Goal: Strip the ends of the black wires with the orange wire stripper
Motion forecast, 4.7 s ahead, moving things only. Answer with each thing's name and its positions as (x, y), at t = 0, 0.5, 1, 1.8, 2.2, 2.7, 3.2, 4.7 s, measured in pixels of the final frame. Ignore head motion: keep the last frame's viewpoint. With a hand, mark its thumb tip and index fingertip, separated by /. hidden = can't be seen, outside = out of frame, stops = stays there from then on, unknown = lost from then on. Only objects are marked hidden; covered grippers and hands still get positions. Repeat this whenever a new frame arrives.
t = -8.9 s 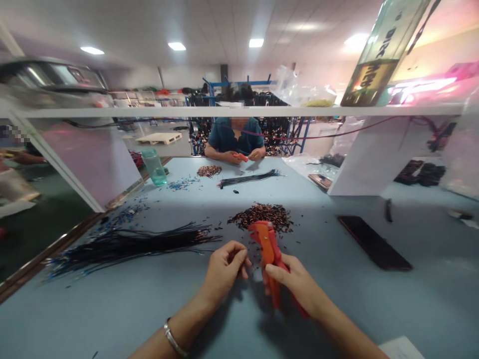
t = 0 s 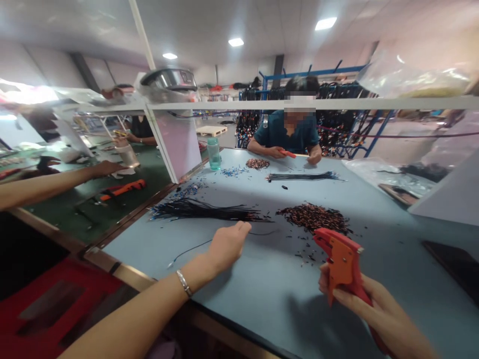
orange and red wire stripper: (344, 265) (342, 262) (343, 264) (315, 243) (317, 254) (307, 258) (300, 263) (337, 254)
single black wire with blue tip: (217, 239) (213, 242) (217, 245) (224, 252) (227, 258) (228, 260) (210, 252) (204, 253)
left hand: (240, 234)/(246, 233) (248, 250)/(247, 239) unknown
right hand: (332, 282)/(321, 276) (332, 282)/(318, 270) (335, 285)/(320, 269) (310, 270)/(294, 247) (307, 274)/(294, 256) (301, 283)/(286, 267) (300, 291)/(281, 277) (346, 268)/(358, 263)

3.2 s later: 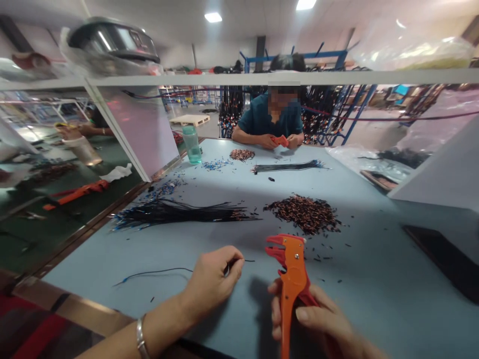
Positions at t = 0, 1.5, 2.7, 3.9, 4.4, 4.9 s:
orange and red wire stripper: (294, 274) (329, 251) (303, 279) (322, 263) (316, 223) (314, 228)
left hand: (240, 261)/(242, 271) (248, 271)/(243, 282) stops
right hand: (296, 313)/(273, 293) (339, 266)/(350, 258) (327, 287)/(314, 265) (332, 242)/(324, 242) (326, 204)/(320, 207) (323, 210)/(319, 213)

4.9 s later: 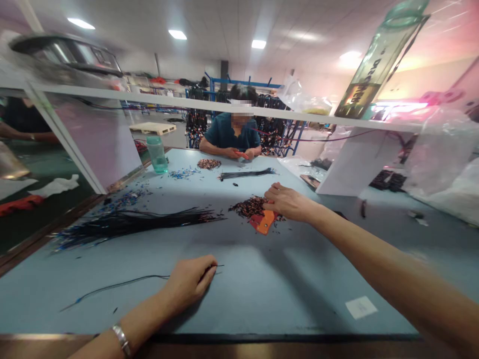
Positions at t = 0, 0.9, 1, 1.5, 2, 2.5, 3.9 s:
orange and red wire stripper: (266, 220) (270, 239) (272, 234) (282, 236) (277, 234) (295, 219) (289, 225)
single black wire with blue tip: (145, 276) (145, 276) (144, 276) (145, 276) (145, 276) (144, 276) (132, 278)
left hand: (214, 268)/(214, 275) (215, 267)/(213, 274) (214, 266)/(213, 274) (214, 267)/(213, 274) (213, 267)/(212, 275) (213, 267)/(212, 273) (198, 252)/(202, 251)
right hand: (270, 206)/(269, 209) (271, 218)/(271, 223) (273, 214)/(272, 219) (282, 214)/(281, 219) (278, 212)/(275, 217) (302, 202)/(298, 208) (286, 239)/(271, 225)

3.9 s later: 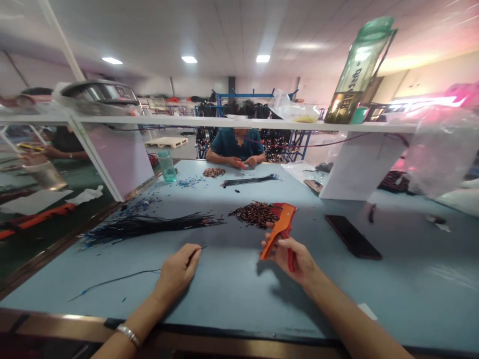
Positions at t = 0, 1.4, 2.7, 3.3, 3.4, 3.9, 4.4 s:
orange and red wire stripper: (282, 228) (271, 241) (262, 246) (261, 247) (261, 247) (263, 251) (265, 252)
single black wire with blue tip: (141, 272) (183, 254) (192, 245) (191, 245) (192, 245) (199, 241) (200, 241)
left hand: (198, 252)/(202, 253) (232, 234)/(234, 235) (237, 237)/(243, 240) (238, 238)/(241, 243) (238, 239)/(241, 244) stops
right hand: (279, 241)/(266, 229) (268, 253)/(257, 250) (268, 268)/(252, 262) (266, 270)/(253, 265) (266, 269)/(253, 267) (264, 273)/(257, 277) (265, 273)/(261, 280)

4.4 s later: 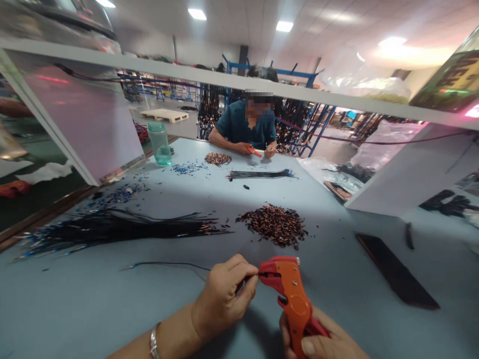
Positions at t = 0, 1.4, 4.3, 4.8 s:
orange and red wire stripper: (295, 296) (295, 297) hidden (308, 292)
left hand: (253, 274)/(262, 279) (252, 275)/(262, 283) (251, 274)/(261, 282) (249, 262)/(252, 273)

